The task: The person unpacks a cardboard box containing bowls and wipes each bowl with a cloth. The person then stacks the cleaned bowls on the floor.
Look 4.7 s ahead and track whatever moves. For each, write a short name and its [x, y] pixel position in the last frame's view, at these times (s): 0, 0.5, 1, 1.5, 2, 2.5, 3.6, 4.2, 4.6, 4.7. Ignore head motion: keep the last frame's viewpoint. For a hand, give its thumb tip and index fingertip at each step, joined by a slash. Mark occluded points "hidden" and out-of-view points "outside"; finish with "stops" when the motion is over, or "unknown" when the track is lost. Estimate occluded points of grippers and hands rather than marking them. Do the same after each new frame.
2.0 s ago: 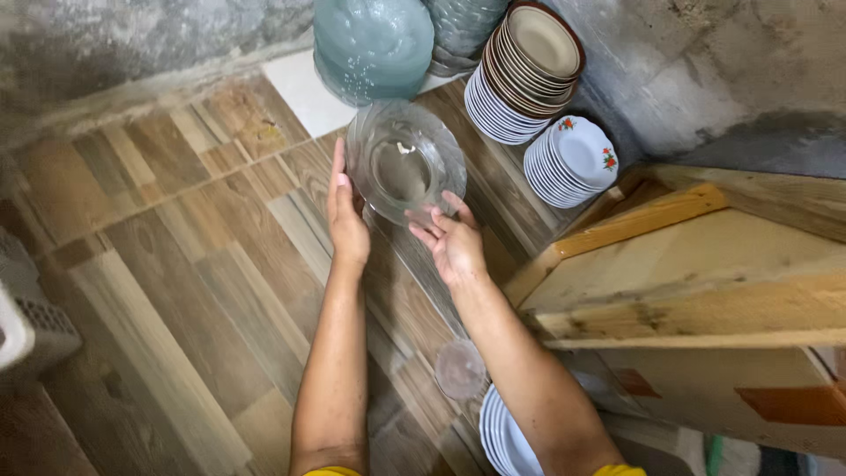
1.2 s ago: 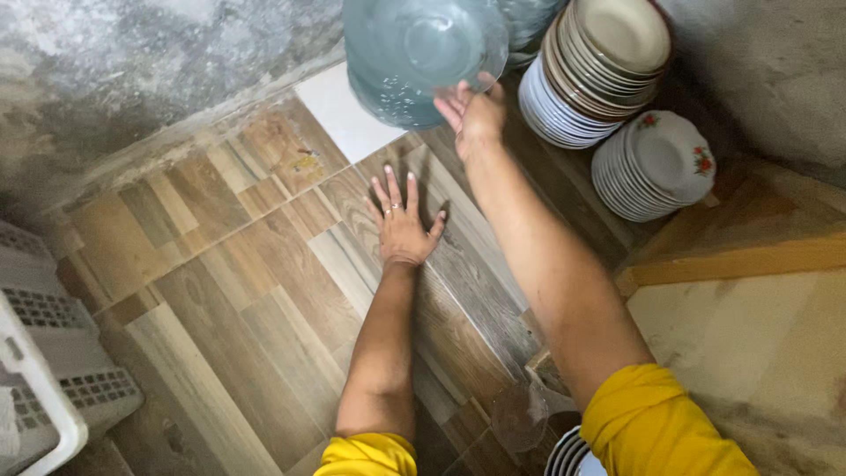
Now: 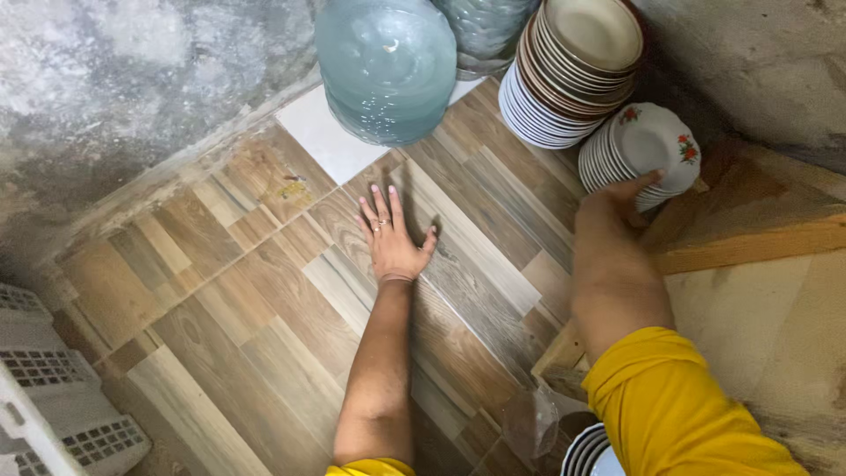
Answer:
stack of white floral plates: [644, 155] [645, 145] [626, 156] [601, 171] [543, 185] [480, 156] [472, 134] [480, 151] stops
left hand: [433, 229]/[389, 185] [428, 232]/[384, 186] [432, 234]/[390, 185] [430, 234]/[388, 186] [427, 233]/[383, 184] [424, 231]/[381, 184] [425, 232]/[382, 185] [412, 227]/[382, 188] [398, 267]/[388, 227] [402, 298]/[376, 265]
right hand: [665, 172]/[641, 230] [641, 164]/[641, 183] [607, 175]/[608, 182] [576, 192]/[578, 195] [518, 205]/[520, 201] [470, 183]/[471, 182] [509, 151]/[492, 162] [454, 375]/[467, 338] [435, 386]/[459, 333] [432, 371]/[457, 324]

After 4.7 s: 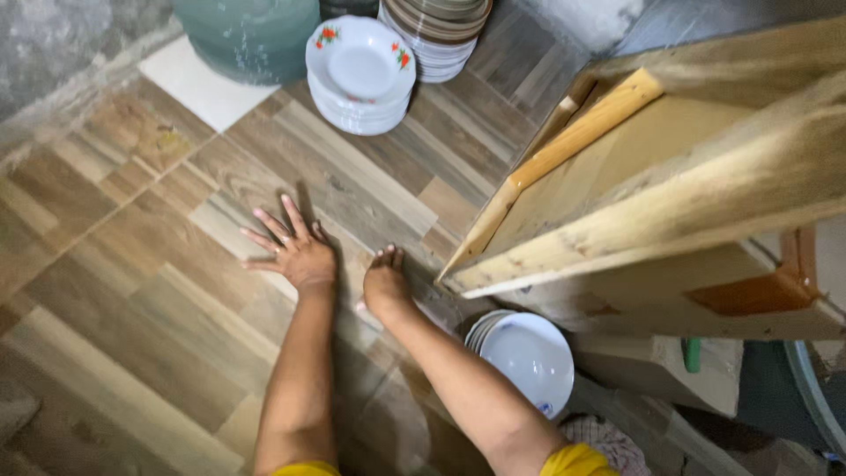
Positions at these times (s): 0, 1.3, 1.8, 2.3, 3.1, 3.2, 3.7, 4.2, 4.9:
small cardboard box of bowls: [687, 370] [687, 370] [687, 370] [687, 370] [700, 361] [699, 362] [681, 365] [697, 379] [701, 403]
green-handled knife: [691, 349] [691, 349] [691, 349] [691, 349] [743, 343] [746, 345] [761, 367] [757, 381] [776, 402]
checkered cloth: [604, 444] [604, 444] [594, 435] outside stops
left hand: [316, 228]/[286, 200] [421, 414]/[370, 329] [445, 375]/[401, 342] [690, 464]/[716, 434] [697, 397]/[683, 356] [695, 397]/[682, 356] [686, 393]/[649, 340] [712, 430]/[673, 375] [706, 444]/[714, 393]
right hand: [364, 298]/[382, 253] [459, 350]/[455, 343] [620, 471]/[627, 439] [761, 443]/[768, 434] [723, 372]/[730, 372] [732, 373]/[737, 371] [761, 394]/[761, 394] [722, 402]/[741, 403] [776, 431]/[751, 432]

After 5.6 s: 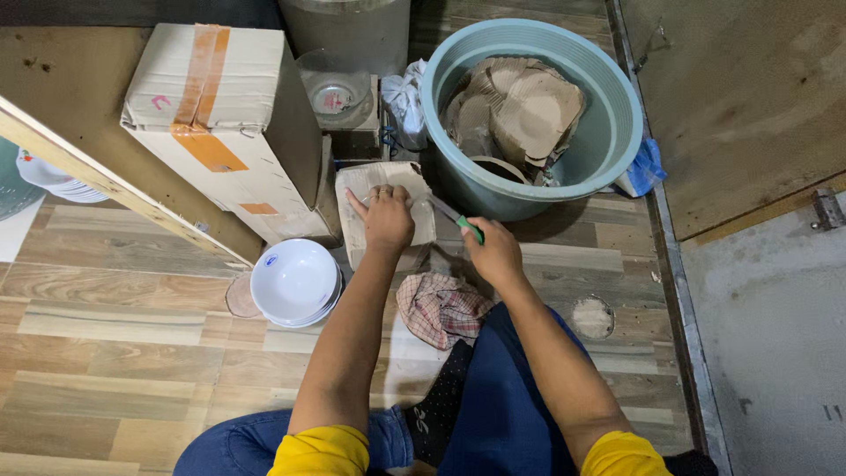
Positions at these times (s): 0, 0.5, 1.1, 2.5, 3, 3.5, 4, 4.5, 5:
green-handled knife: [457, 218] [470, 230] [465, 236] [443, 200] [379, 224] [350, 247] [348, 236] [352, 229] [400, 199]
left hand: [404, 199]/[401, 199] [432, 210]/[406, 201] [414, 211]/[407, 200] [411, 209]/[410, 205] [362, 237]/[329, 224] [373, 244]/[340, 223] [378, 246]/[343, 222] [372, 246]/[336, 218] [364, 245]/[345, 222]
right hand: [465, 230]/[470, 220] [478, 240]/[482, 226] [474, 247]/[477, 233] [460, 210]/[458, 209] [397, 235]/[393, 213] [366, 259]/[367, 242] [353, 254]/[358, 232] [362, 246]/[360, 222] [420, 210]/[420, 191]

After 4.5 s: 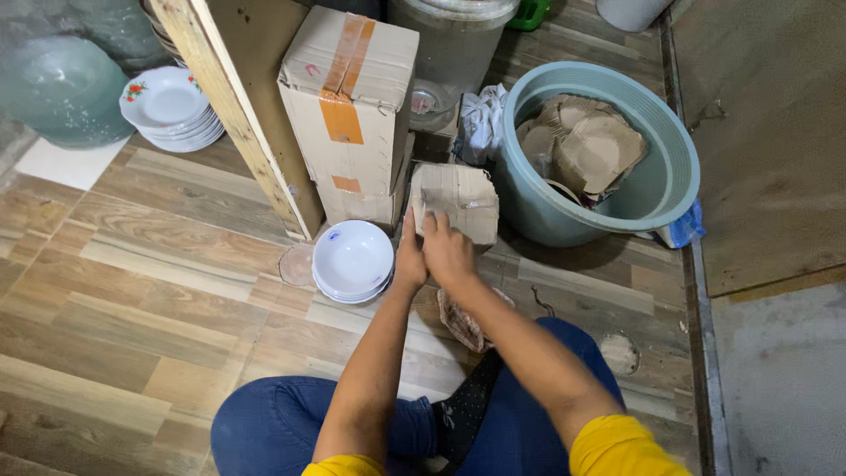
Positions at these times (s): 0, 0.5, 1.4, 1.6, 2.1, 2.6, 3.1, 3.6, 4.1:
small cardboard box of bowls: [453, 210] [449, 214] [454, 215] [452, 214] [450, 211] [452, 213] [452, 215] [458, 220] [468, 219]
green-handled knife: [432, 216] [484, 196] [501, 270] [501, 270] [501, 270] [501, 270] [501, 270] hidden hidden
left hand: [435, 239]/[407, 207] [431, 235]/[416, 212] [425, 209]/[417, 200] [425, 207]/[420, 201] [429, 181]/[416, 197] [427, 179]/[420, 198] [423, 211]/[420, 211] [438, 212]/[434, 213] [427, 189]/[432, 171]
right hand: [431, 235]/[432, 213] [492, 212]/[494, 195] [526, 229]/[523, 212] [469, 204]/[464, 188] [442, 200]/[446, 200] [447, 200]/[450, 196] [477, 232]/[462, 215] [497, 263]/[481, 255] [481, 293]/[470, 277]

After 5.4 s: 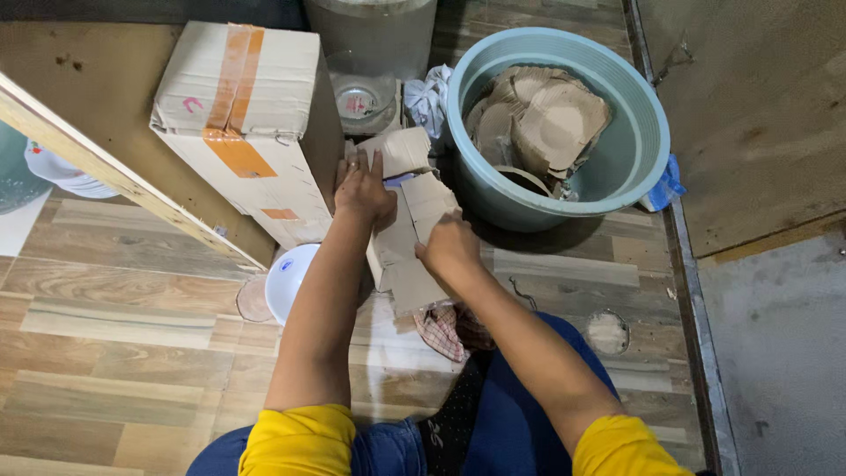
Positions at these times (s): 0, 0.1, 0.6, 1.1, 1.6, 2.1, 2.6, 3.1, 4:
left hand: [388, 193]/[375, 147] [385, 191]/[374, 150] [378, 193]/[374, 154] [380, 195]/[377, 151] [421, 250]/[417, 250] [396, 258]/[392, 238] [352, 242]/[349, 223] [343, 244]/[334, 228] [363, 253]/[339, 227]
right hand: [415, 248]/[448, 218] [416, 251]/[441, 224] [460, 221]/[469, 174] [498, 217]/[499, 184] [493, 222]/[501, 186] [494, 226]/[505, 192] [509, 260]/[522, 227] [495, 277]/[510, 251] [453, 256]/[483, 221]

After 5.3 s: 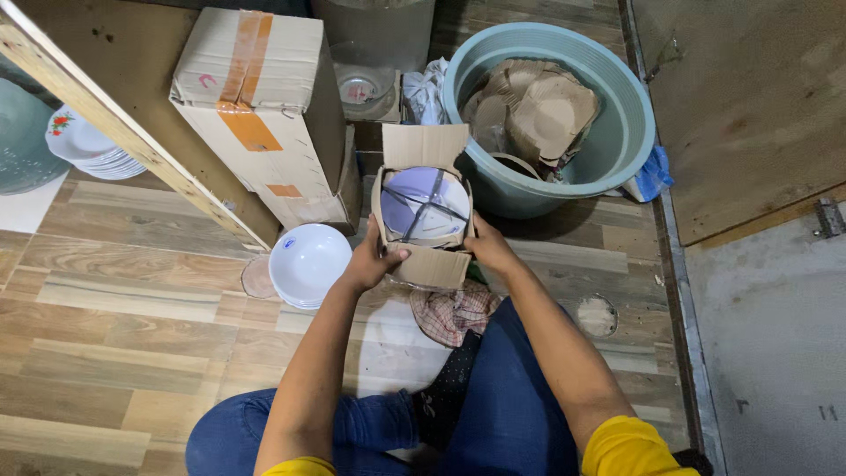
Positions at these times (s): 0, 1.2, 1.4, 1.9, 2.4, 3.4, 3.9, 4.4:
green-handled knife: [476, 272] [476, 272] [476, 272] [476, 272] [476, 272] [477, 273] [540, 254] [469, 235]
left hand: [406, 253]/[370, 214] [413, 262]/[407, 256] [411, 263]/[406, 256] [408, 263]/[405, 254] [418, 262]/[405, 235] [415, 211]/[415, 191] [410, 215]/[409, 202] [416, 207]/[409, 199]
right hand: [467, 242]/[462, 206] [461, 245]/[462, 208] [459, 244]/[459, 206] [461, 243]/[464, 207] [491, 227]/[483, 220] [478, 280]/[480, 275] [547, 272]/[563, 261] [481, 251]/[482, 238]

